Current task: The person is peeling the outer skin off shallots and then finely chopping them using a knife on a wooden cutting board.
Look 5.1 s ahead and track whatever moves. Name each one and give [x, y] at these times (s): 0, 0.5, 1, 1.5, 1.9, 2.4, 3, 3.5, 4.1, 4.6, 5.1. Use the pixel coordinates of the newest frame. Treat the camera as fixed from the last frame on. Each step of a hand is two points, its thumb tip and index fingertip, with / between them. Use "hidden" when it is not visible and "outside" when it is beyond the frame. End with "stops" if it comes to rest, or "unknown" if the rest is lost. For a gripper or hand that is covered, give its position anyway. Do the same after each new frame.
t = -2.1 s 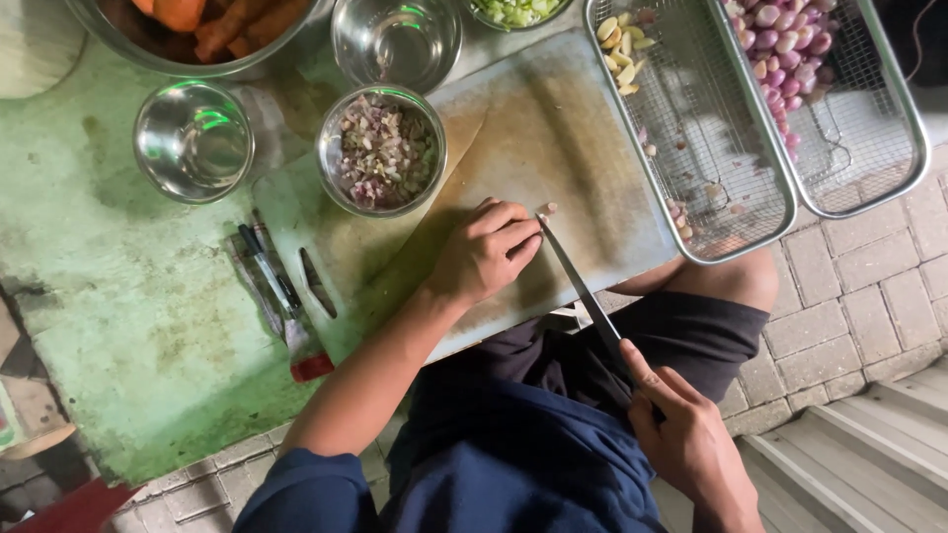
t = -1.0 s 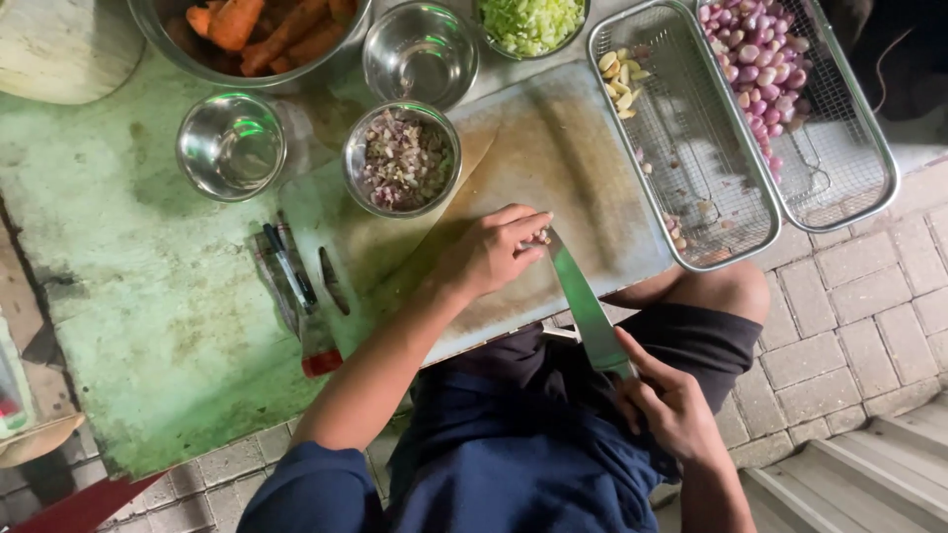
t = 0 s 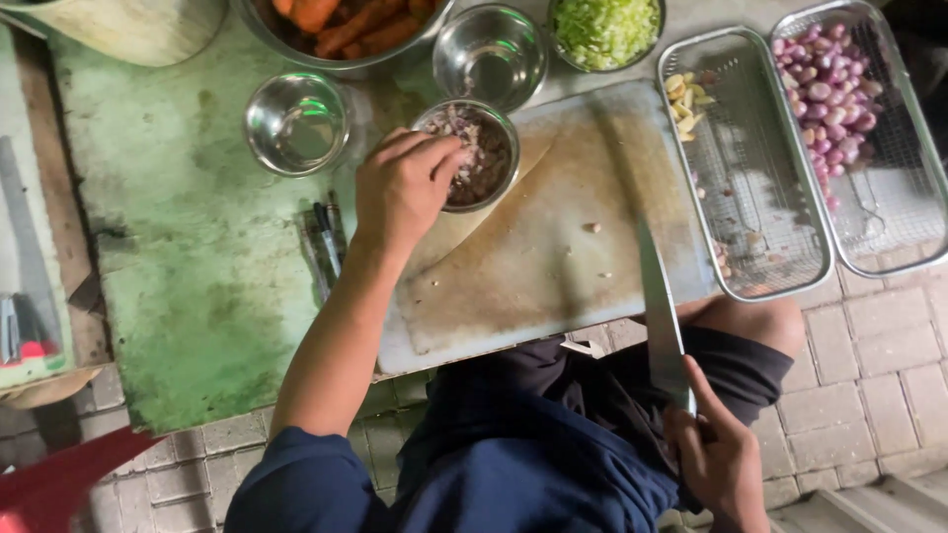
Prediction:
kitchen knife with black handle: [667, 343] [667, 351] [633, 343] [613, 322] [656, 359] [659, 360] [634, 329] [576, 282] [635, 381] [637, 372] [649, 369]
small shallot end piece: [592, 227] [596, 246] [601, 266] [596, 265] [578, 275] [531, 223] [470, 157] hidden hidden hidden hidden
left hand: [463, 150]/[459, 145] [595, 229]/[576, 241] [598, 261]/[601, 264] [594, 252]/[587, 271] [589, 263]/[593, 265] [598, 275]/[610, 281] [458, 170]/[474, 160] [509, 262]/[523, 229] [500, 127]/[523, 117] [750, 216]/[735, 238] [744, 216]/[736, 228]
right hand: [685, 417]/[691, 357] [679, 423]/[686, 367] [653, 424]/[654, 370] [625, 405]/[632, 343] [673, 433]/[678, 381] [674, 419]/[686, 367] [653, 396]/[657, 350] [603, 334]/[578, 308] [659, 447]/[667, 399] [659, 425]/[658, 381] [671, 425]/[675, 378]

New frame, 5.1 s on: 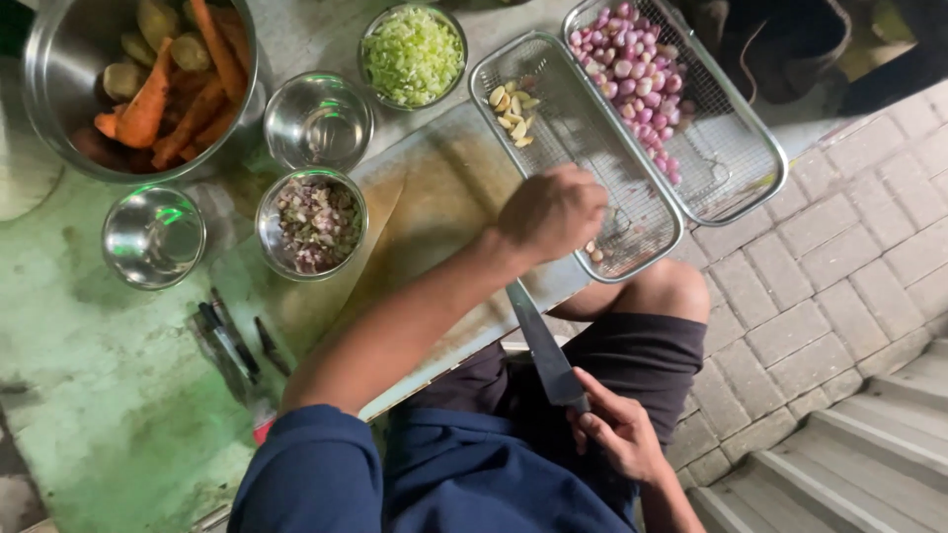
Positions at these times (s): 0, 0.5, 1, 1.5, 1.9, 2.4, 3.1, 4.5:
kitchen knife with black handle: [552, 367] [533, 371] [548, 365] [541, 365] [566, 361] [536, 356] [540, 358] [530, 335]
small pale shallot piece: hidden hidden hidden hidden [474, 263] [458, 284] [467, 283] [462, 289]
left hand: [584, 202]/[581, 215] [606, 199]/[603, 216] [609, 186]/[607, 213] [604, 196]/[598, 216] [496, 257]/[497, 266] [440, 279]/[444, 284] [465, 278]/[466, 281] [451, 292]/[456, 286]
right hand: [583, 417]/[579, 369] [562, 420]/[553, 372] [576, 416]/[571, 369] [572, 416]/[564, 368] [585, 418]/[593, 366] [560, 412]/[556, 365] [563, 417]/[562, 370] [563, 394]/[553, 347]

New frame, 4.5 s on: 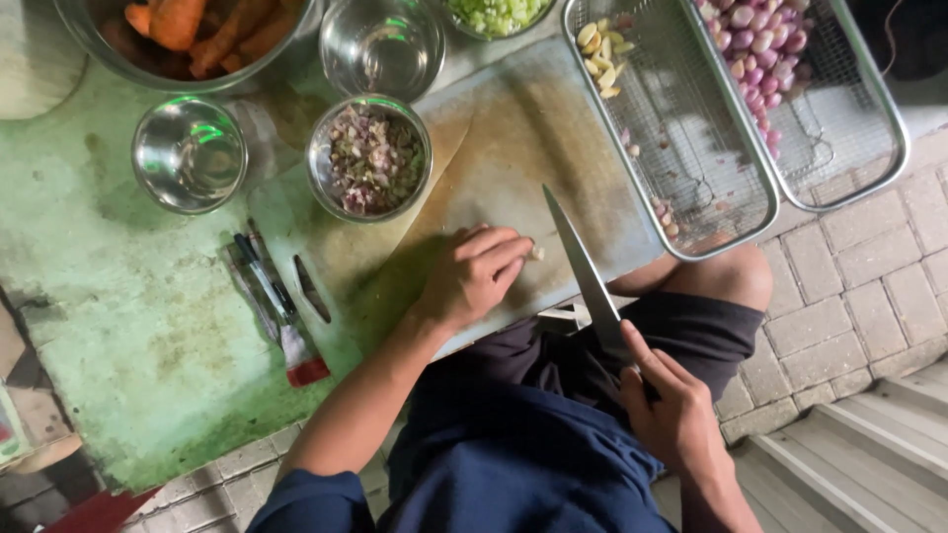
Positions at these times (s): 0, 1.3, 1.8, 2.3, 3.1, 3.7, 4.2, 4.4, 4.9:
kitchen knife with black handle: [601, 308] [626, 305] [570, 313] [488, 279] [491, 262] [640, 349] [634, 360] [639, 347] [640, 352]
left hand: [522, 253]/[530, 247] [526, 254]/[531, 241] [531, 249]/[544, 237] [401, 181]/[406, 184] [405, 215]/[382, 159] [558, 235]/[556, 243] [385, 146]/[382, 153] [531, 153]/[560, 160] [693, 213]/[684, 224]
right hand: [631, 372]/[628, 323] [648, 362]/[650, 311] [593, 360]/[593, 311] [520, 326]/[510, 268] [541, 316]/[508, 288] [664, 405]/[667, 354] [662, 417]/[659, 371] [669, 400]/[665, 354] [670, 407]/[667, 359]

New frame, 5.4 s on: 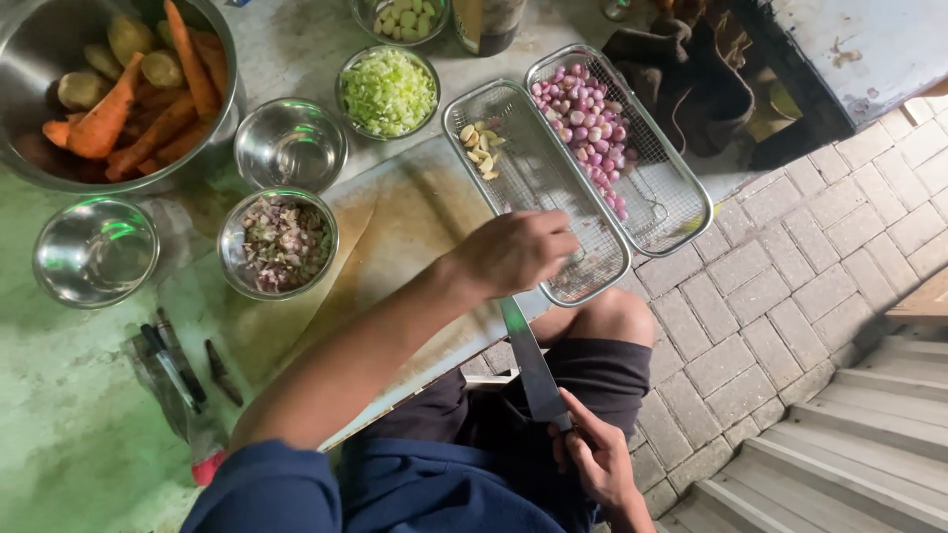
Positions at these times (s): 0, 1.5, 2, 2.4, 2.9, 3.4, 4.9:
kitchen knife with black handle: [541, 386] [488, 373] [455, 321] [500, 381] [474, 356] [488, 374] [486, 381]
left hand: [559, 250]/[562, 253] [429, 295]/[433, 299] [423, 299]/[425, 314] [433, 298]/[432, 304] [429, 297]/[431, 302] [428, 301]/[428, 310] [428, 302]/[423, 312]
right hand: [573, 435]/[561, 388] [522, 445]/[511, 391] [489, 392]/[470, 333] [536, 460]/[522, 401] [508, 432]/[494, 370] [521, 449]/[509, 389] [519, 454]/[507, 395]

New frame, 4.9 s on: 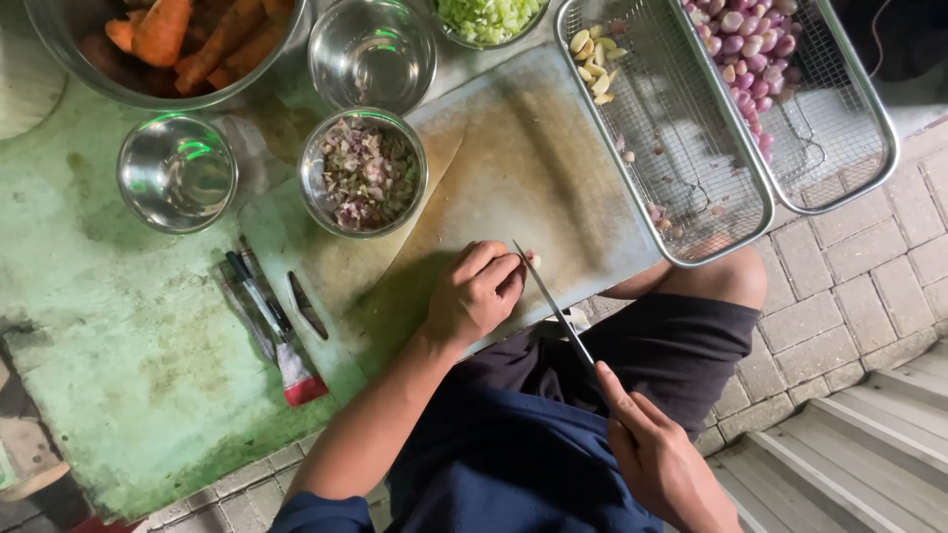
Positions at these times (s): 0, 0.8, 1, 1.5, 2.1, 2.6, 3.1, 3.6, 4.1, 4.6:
kitchen knife with black handle: [578, 343] [574, 343] [604, 349] [565, 346] [512, 317] [557, 308] [614, 310] [598, 309] stops
small pinkish shallot piece: [530, 261] [525, 259] [522, 262] hidden hidden [338, 163] hidden hidden hidden hidden
left hand: [526, 257]/[519, 268] [520, 255]/[514, 273] [514, 260]/[519, 262] [517, 262]/[533, 256] [438, 234]/[446, 224] [331, 191]/[345, 169] [409, 318]/[414, 335] [397, 305]/[410, 294] [443, 166]/[467, 160] [688, 193]/[684, 207]
right hand: [611, 423]/[602, 362] [604, 421]/[596, 361] [636, 425]/[625, 359] [587, 403]/[581, 332] [546, 377]/[532, 301] [588, 371]/[579, 295] [628, 376]/[642, 306] [611, 367]/[621, 303] [605, 365]/[608, 297] [610, 361]/[610, 295]

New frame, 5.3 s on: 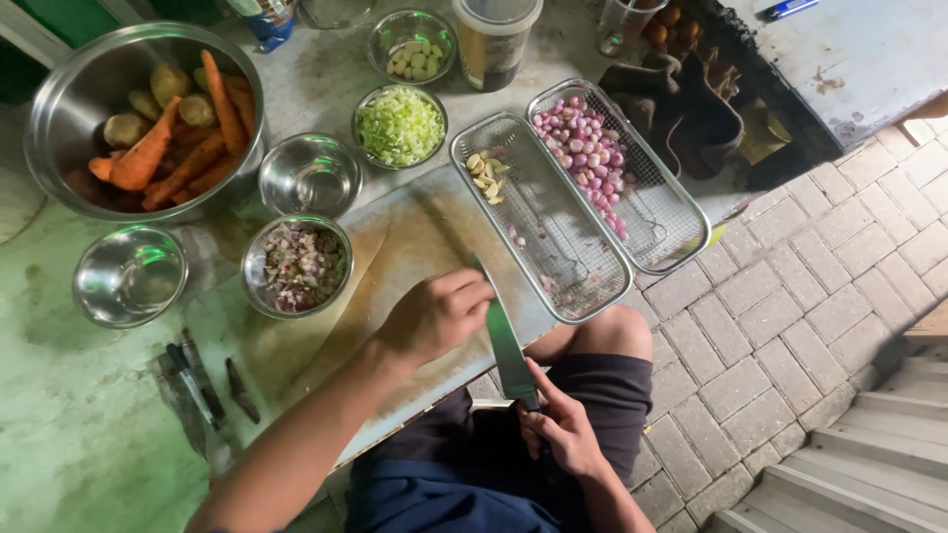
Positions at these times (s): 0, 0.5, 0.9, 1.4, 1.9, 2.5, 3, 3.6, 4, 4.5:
kitchen knife with black handle: [514, 367] [509, 373] [495, 392] [496, 395] [471, 365] [499, 399] [481, 381] [499, 392] stops
left hand: [481, 297]/[486, 303] [430, 333]/[432, 346] [425, 320]/[428, 339] [427, 321]/[435, 329] stops
right hand: [525, 416]/[530, 358] [528, 429]/[525, 372] [523, 462]/[515, 410] [528, 465]/[514, 413] [501, 436]/[488, 382] [532, 470]/[518, 416] [515, 451]/[499, 398] [538, 461]/[518, 407] [535, 460]/[517, 407] [531, 456]/[512, 403]

